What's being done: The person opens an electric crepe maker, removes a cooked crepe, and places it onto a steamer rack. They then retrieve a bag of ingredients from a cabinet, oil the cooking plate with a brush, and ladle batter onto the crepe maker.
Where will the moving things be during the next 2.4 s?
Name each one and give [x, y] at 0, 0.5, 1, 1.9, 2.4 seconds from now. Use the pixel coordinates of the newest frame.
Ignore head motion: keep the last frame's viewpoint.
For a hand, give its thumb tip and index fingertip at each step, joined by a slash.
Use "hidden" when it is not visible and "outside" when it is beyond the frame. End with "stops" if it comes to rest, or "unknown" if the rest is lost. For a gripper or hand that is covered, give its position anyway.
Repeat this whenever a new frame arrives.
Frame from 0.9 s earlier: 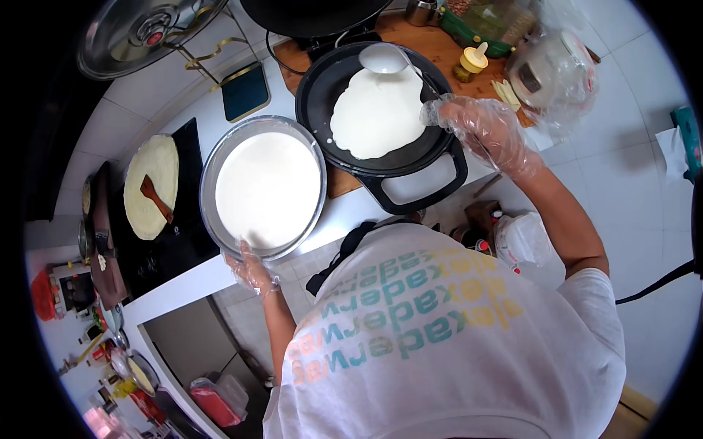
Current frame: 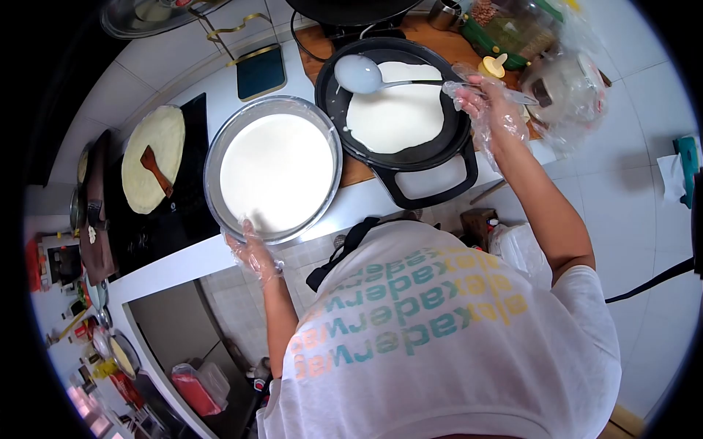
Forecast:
metal ladle: [384, 80] [308, 158] [303, 180] stops
left hand: [246, 221]/[229, 222] [245, 226]/[230, 230] [241, 257]/[240, 249] [405, 203]/[414, 192] [401, 206]/[421, 193]
right hand: [483, 80]/[469, 79] [352, 136]/[343, 144] [499, 111]/[498, 104] [510, 76]/[521, 66] [550, 45]/[559, 32]

